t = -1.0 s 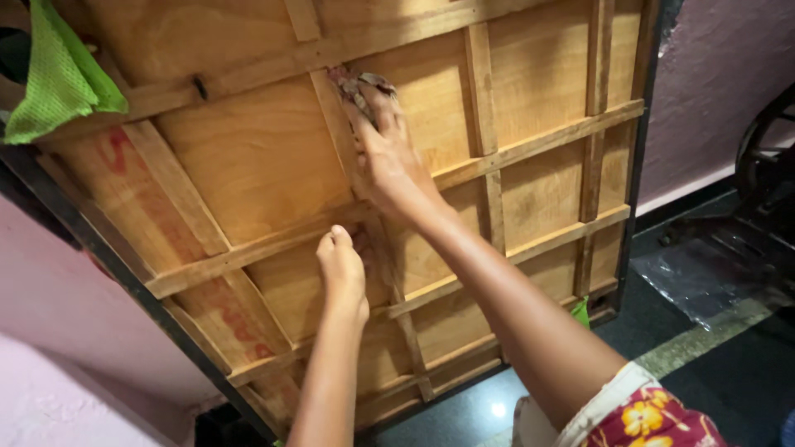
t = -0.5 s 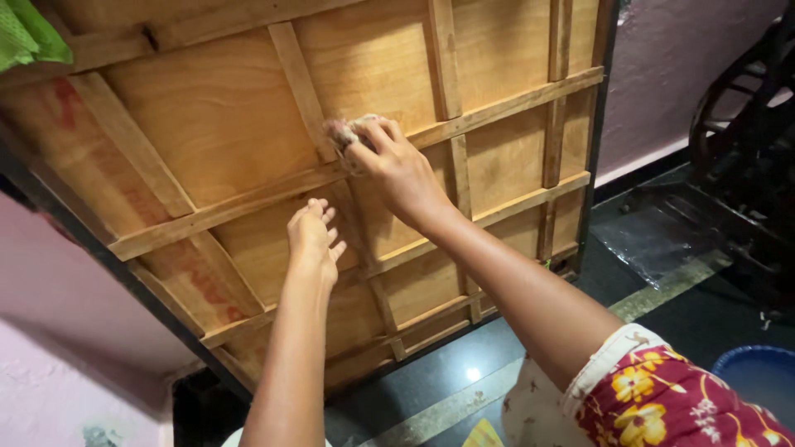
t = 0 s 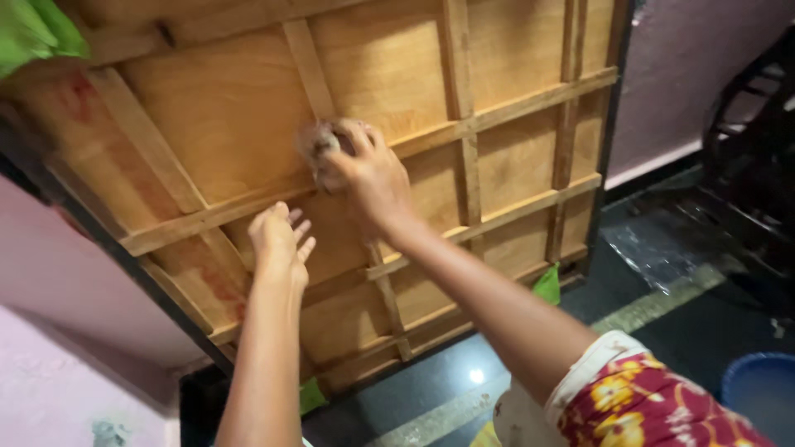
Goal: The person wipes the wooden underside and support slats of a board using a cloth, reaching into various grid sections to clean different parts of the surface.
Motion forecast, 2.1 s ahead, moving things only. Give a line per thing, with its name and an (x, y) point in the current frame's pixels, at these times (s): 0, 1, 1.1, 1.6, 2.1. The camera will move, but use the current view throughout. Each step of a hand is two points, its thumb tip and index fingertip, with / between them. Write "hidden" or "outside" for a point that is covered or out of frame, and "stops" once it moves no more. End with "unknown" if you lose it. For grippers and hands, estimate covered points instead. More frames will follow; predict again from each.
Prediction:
patterned cleaning cloth: (323, 151) (260, 195) (250, 199) (293, 278) (327, 239)
left hand: (281, 204)/(283, 202) (140, 242)/(189, 238) (135, 246)/(189, 239) (189, 244)/(193, 250) (218, 251)/(207, 250)
right hand: (342, 170)/(320, 155) (233, 228)/(191, 208) (237, 237)/(194, 219) (299, 308)/(281, 312) (334, 246)/(334, 246)

